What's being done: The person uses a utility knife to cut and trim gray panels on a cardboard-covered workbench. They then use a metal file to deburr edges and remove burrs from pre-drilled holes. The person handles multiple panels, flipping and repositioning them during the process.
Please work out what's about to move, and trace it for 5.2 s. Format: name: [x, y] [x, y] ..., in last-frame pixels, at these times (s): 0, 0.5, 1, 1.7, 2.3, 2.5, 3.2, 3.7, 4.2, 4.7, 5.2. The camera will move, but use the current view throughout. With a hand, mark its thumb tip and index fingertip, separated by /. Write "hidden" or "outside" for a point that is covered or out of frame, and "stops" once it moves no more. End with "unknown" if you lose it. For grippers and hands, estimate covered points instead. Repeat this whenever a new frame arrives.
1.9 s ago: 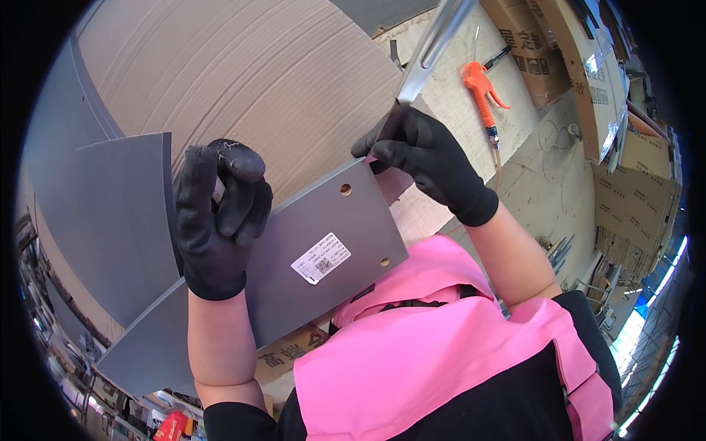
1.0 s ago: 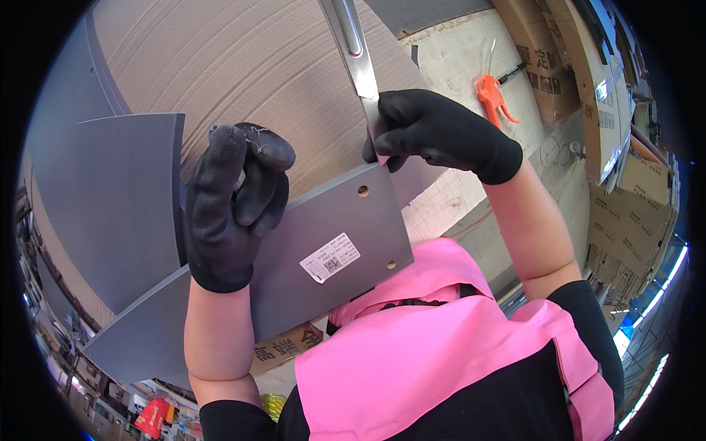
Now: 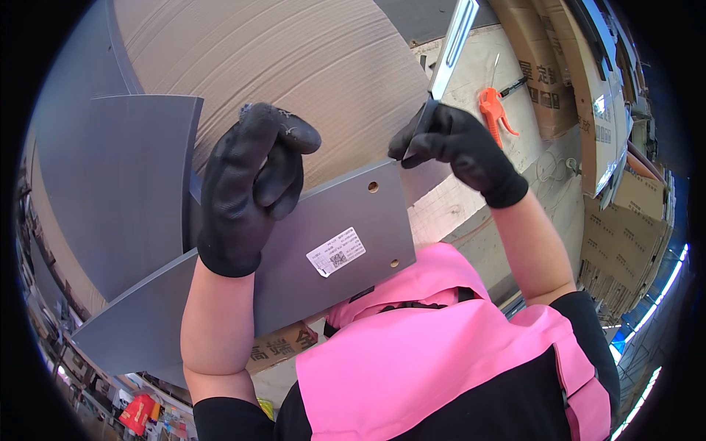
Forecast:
long narrow gray panel: [267, 273] [267, 273] [267, 273] [267, 273] [267, 273] [267, 273] [267, 273] [267, 273] [165, 313] [196, 269] [208, 278]
silver utility knife: [441, 77] [462, 96] [478, 107] [487, 122] [479, 110] [476, 108] [454, 81] stops
small yellow-handled tool: hidden hidden hidden hidden hidden hidden hidden [266, 336] [300, 430] [523, 198] [473, 179]
left hand: [251, 106]/[308, 143] [253, 106]/[314, 145] [255, 106]/[314, 141] [254, 107]/[312, 142] [249, 106]/[309, 144] [245, 106]/[305, 143] [257, 106]/[298, 138] [317, 145]/[367, 112] [285, 243]/[237, 184] [186, 255]/[139, 252] [243, 297]/[204, 285]
right hand: [416, 143]/[408, 141] [400, 152]/[399, 145] [406, 153]/[403, 148] [413, 158]/[407, 154] [403, 155]/[400, 146] [405, 149]/[398, 143] [452, 122]/[451, 120] [473, 161]/[463, 138] [372, 237]/[354, 216] [498, 156]/[487, 152] [451, 172]/[447, 173]

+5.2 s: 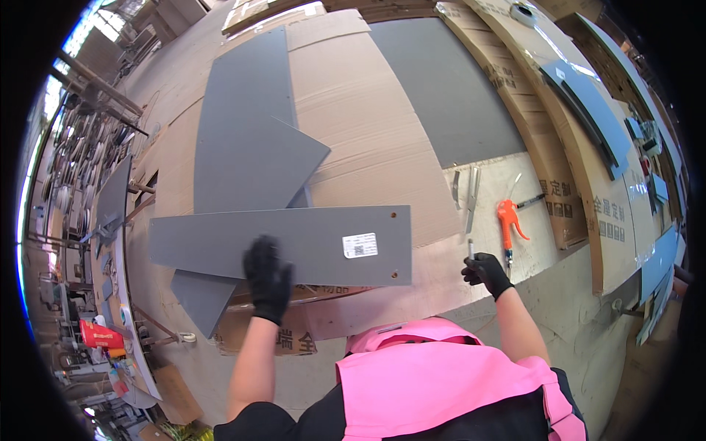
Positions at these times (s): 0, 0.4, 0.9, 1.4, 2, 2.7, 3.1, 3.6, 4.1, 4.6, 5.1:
long narrow gray panel: [281, 240] [288, 244] [290, 244] [295, 248] [293, 248] [285, 245] [280, 239] [267, 240] [252, 243] [249, 241] [255, 249]
silver utility knife: [472, 198] [472, 198] [472, 198] [472, 198] [471, 196] [499, 242] [405, 288] [331, 291] [286, 289] [397, 274] [423, 291]
small yellow-handled tool: [471, 251] [470, 246] [502, 200] [483, 206] stops
left hand: [292, 266]/[278, 239] [271, 260]/[260, 234] [271, 260]/[259, 235] [264, 264]/[256, 236] [265, 261]/[255, 236] [385, 280]/[385, 250] [247, 271]/[234, 247] [253, 271]/[238, 245] [241, 276]/[234, 251] [265, 270]/[261, 242] [230, 239]/[232, 228]
right hand: [467, 260]/[465, 263] [465, 255]/[468, 260] [498, 210]/[498, 217] [485, 193]/[487, 192] [477, 190]/[475, 186] [498, 245]/[491, 222] [405, 308]/[406, 270] [342, 310]/[340, 275] [301, 305]/[298, 270] [401, 260]/[405, 257] [456, 255]/[435, 242]

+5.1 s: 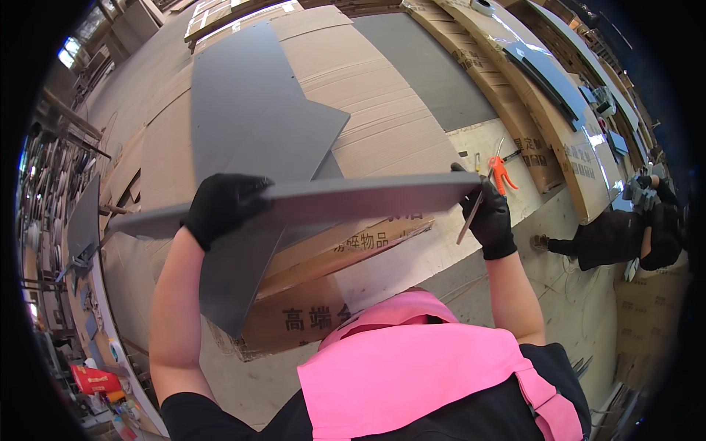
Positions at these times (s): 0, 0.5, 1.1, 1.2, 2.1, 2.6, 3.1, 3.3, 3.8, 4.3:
long narrow gray panel: [309, 201] [296, 232] [291, 225] [290, 225] [304, 229] [303, 227] [297, 203] [294, 202] [290, 209] [284, 212]
silver utility knife: [474, 207] [450, 216] [449, 236] [454, 230] [439, 204] [423, 253] [430, 190] [390, 203] [401, 199] [350, 202]
left hand: [267, 203]/[265, 192] [407, 247]/[405, 207] [373, 253]/[370, 226] [420, 282]/[432, 259] [234, 221]/[223, 199] [237, 219]/[224, 198] [256, 214]/[239, 194] [257, 216]/[240, 195] [178, 270]/[163, 261] [185, 309]/[164, 308]
right hand: [485, 181]/[466, 174] [462, 192]/[453, 200] [453, 211]/[447, 220] [456, 206]/[449, 215] [451, 218]/[435, 196] [431, 273]/[428, 244] [428, 211]/[422, 183] [402, 223]/[392, 193] [401, 217]/[396, 191] [361, 214]/[341, 193]

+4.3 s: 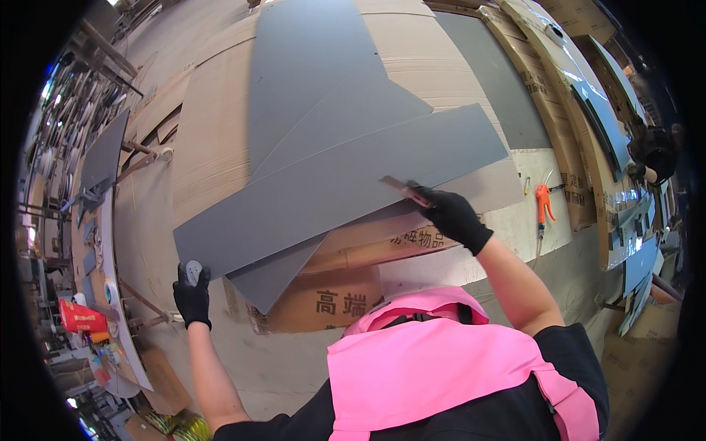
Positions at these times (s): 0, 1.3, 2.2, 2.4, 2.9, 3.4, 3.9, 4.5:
long narrow gray panel: [336, 187] [322, 194] [316, 197] [336, 196] [329, 176] [318, 183] [339, 206] [351, 149]
silver utility knife: [415, 195] [300, 255] [307, 235] [394, 189] [380, 162] [339, 250] [375, 217] [423, 237]
left hand: [205, 269]/[180, 263] [235, 230]/[227, 208] [236, 227]/[228, 207] [238, 245]/[221, 225] [251, 300]/[228, 286] [248, 291]/[234, 286] [284, 319]/[281, 324] [338, 273]/[344, 284]
right hand: [424, 211]/[411, 185] [325, 266]/[291, 245] [327, 253]/[306, 225] [389, 205]/[387, 167] [391, 181]/[375, 154] [352, 262]/[322, 251] [372, 224]/[363, 194] [435, 237]/[410, 225]

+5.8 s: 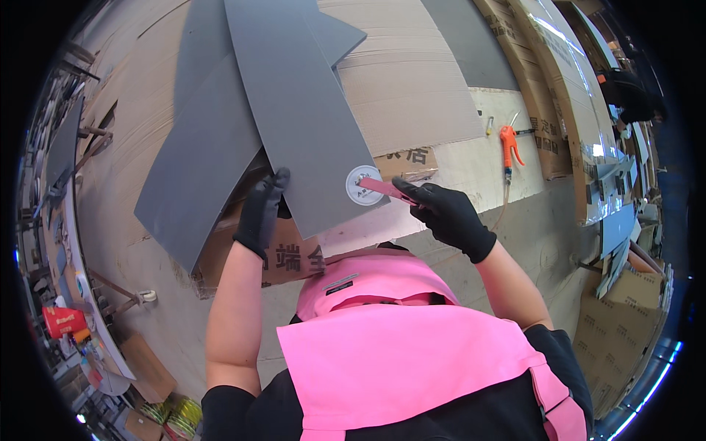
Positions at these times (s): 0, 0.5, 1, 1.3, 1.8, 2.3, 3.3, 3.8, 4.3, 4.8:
long narrow gray panel: [298, 99] [296, 102] [297, 102] [301, 104] [301, 105] [302, 108] [315, 90] [303, 96] [301, 105] [293, 110]
silver utility knife: [399, 194] [368, 217] [366, 210] [357, 217] [347, 216] [397, 210] [444, 171] [407, 163] [392, 163] [332, 136]
left hand: [283, 173]/[297, 178] [282, 167]/[296, 175] [289, 161]/[299, 179] [291, 160]/[298, 181] [293, 160]/[301, 183] [294, 159]/[310, 162] [377, 142]/[389, 151] [214, 74]/[209, 58] [215, 61]/[210, 53] [205, 98]/[192, 93]
right hand: [418, 212]/[398, 183] [395, 231]/[371, 202] [394, 225]/[372, 199] [383, 229]/[357, 199] [364, 240]/[338, 208] [395, 223]/[400, 186] [438, 194]/[442, 169] [409, 192]/[410, 165] [400, 192]/[404, 161] [353, 153]/[346, 120]

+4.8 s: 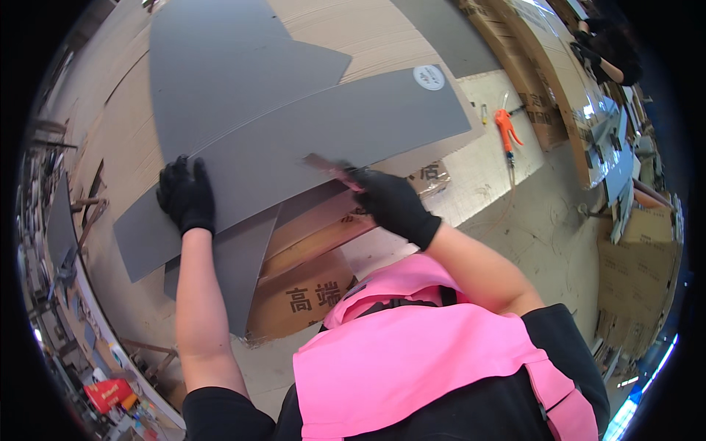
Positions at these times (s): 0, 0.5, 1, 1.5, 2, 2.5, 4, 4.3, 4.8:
long narrow gray panel: [292, 149] [287, 161] [265, 155] [257, 166] [268, 174] [277, 170] [251, 194] [253, 201] [241, 221]
silver utility knife: [345, 176] [370, 159] [362, 97] [274, 213] [354, 109] [311, 186] [281, 235] [281, 246] [274, 299]
left hand: [199, 161]/[183, 157] [178, 204]/[159, 193] [194, 221]/[169, 206] [196, 220]/[171, 206] [181, 283]/[174, 287] [179, 286]/[181, 298] [220, 351]/[216, 339] [218, 347]/[215, 337] [214, 340]/[215, 336]
right hand: [369, 187]/[355, 157] [375, 175]/[367, 142] [374, 121]/[355, 91] [311, 209]/[279, 196] [369, 130]/[349, 103] [332, 198]/[302, 177] [309, 214]/[270, 214] [309, 238]/[268, 238] [294, 288]/[256, 295]

